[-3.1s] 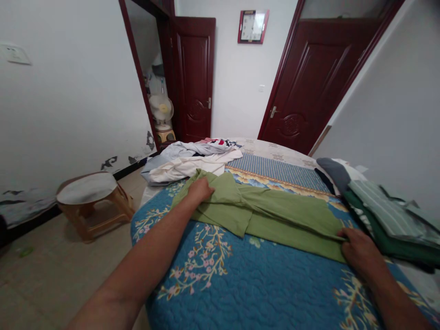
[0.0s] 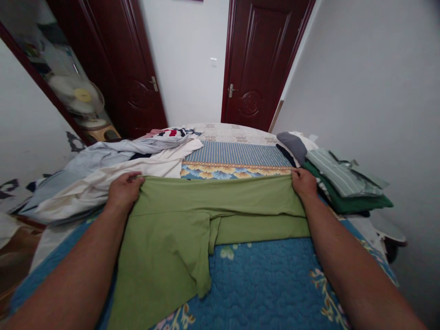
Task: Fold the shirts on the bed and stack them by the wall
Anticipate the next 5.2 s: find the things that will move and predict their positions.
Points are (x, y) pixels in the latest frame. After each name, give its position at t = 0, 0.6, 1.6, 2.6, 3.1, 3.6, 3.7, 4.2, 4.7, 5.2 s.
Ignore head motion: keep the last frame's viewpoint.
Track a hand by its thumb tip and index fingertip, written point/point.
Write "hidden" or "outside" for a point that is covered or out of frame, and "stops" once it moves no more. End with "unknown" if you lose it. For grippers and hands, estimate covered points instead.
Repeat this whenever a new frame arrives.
left hand: (146, 179)/(142, 174) (160, 182)/(165, 179) (171, 177)/(170, 176) (204, 204)/(206, 202) (202, 202)/(203, 204) (200, 199)/(201, 202) (200, 199)/(201, 202) (203, 203)/(203, 196) (202, 201)/(202, 189) (201, 199)/(201, 187)
right hand: (293, 173)/(291, 172) (293, 177)/(292, 175) (283, 179)/(284, 181) (250, 203)/(251, 202) (260, 200)/(261, 199) (274, 200)/(273, 199) (275, 199)/(274, 198) (277, 199)/(277, 198) (308, 207)/(304, 203) (310, 213)/(304, 212)

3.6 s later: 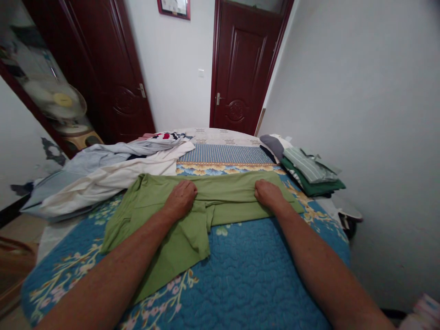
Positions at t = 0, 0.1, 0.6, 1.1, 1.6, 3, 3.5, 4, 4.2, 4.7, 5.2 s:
left hand: (195, 192)/(196, 194) (195, 191)/(196, 194) (198, 195)/(198, 189) (197, 193)/(196, 184) (196, 191)/(195, 183) (189, 191)/(176, 181) (183, 188)/(171, 178) (178, 184)/(164, 177) stops
right hand: (258, 189)/(257, 189) (259, 188)/(259, 188) (260, 188)/(260, 188) (285, 193)/(282, 191) (286, 197)/(282, 197) (244, 187)/(242, 176) (197, 191)/(201, 181) (236, 183)/(240, 174) (257, 178)/(262, 172) (270, 175)/(271, 169) (275, 171)/(278, 172)

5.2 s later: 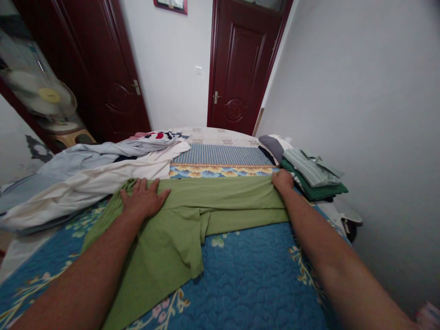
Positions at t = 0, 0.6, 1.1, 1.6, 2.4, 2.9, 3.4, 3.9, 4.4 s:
right hand: (275, 174)/(278, 174) (264, 178)/(267, 171) (277, 192)/(284, 186) (182, 194)/(186, 181) (247, 186)/(250, 178) (273, 182)/(274, 176) (217, 213)/(218, 198) (279, 197)/(282, 189) (279, 196)/(279, 186)

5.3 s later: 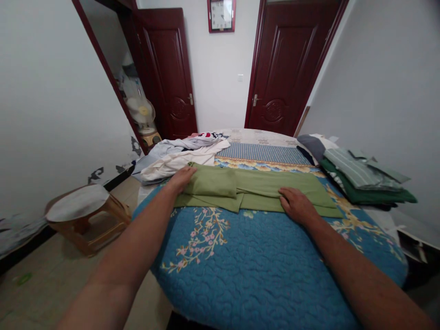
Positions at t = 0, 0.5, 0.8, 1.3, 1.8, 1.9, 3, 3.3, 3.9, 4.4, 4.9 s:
left hand: (197, 168)/(197, 172) (190, 179)/(190, 172) (193, 176)/(191, 170) (231, 181)/(232, 177) (230, 175)/(231, 171) (232, 178)/(233, 171) (211, 186)/(200, 177) (236, 190)/(236, 181) (215, 187)/(209, 178) (204, 188)/(198, 180) (204, 187)/(199, 179)
right hand: (281, 197)/(277, 193) (281, 197)/(277, 192) (281, 197)/(277, 192) (281, 196)/(276, 192) (281, 197)/(277, 192) (281, 197)/(277, 192) (281, 197)/(277, 192) (282, 197)/(277, 192) (281, 197)/(277, 192) (244, 191)/(243, 178) (210, 188)/(218, 176)

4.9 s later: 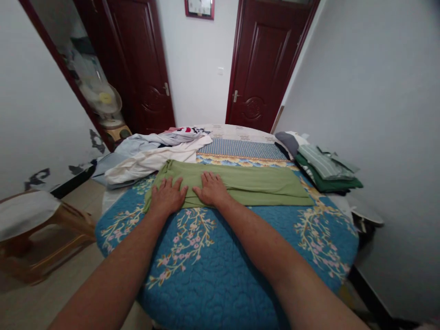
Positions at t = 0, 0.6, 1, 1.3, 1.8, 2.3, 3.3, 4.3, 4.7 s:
left hand: (186, 186)/(181, 178) (185, 186)/(180, 177) (185, 186)/(180, 178) (185, 186)/(178, 178) (198, 174)/(195, 167) (198, 172)/(189, 166) (197, 172)/(189, 166) (197, 172)/(189, 166) (184, 170)/(180, 167)
right hand: (193, 187)/(202, 174) (228, 185)/(236, 175) (269, 185)/(274, 178) (283, 184)/(291, 180) (283, 184)/(289, 180) (254, 181)/(252, 173) (277, 169)/(283, 167) (289, 184)/(296, 181) (300, 183)/(301, 185)

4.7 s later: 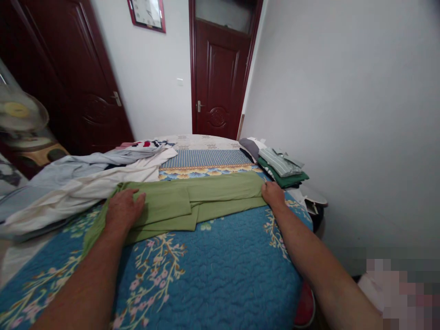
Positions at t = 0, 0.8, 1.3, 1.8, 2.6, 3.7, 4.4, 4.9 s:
olive green T-shirt: (192, 201) (195, 201) (191, 202) (179, 204) (178, 204) (173, 202) stops
left hand: (143, 193)/(138, 191) (125, 198)/(123, 197) stops

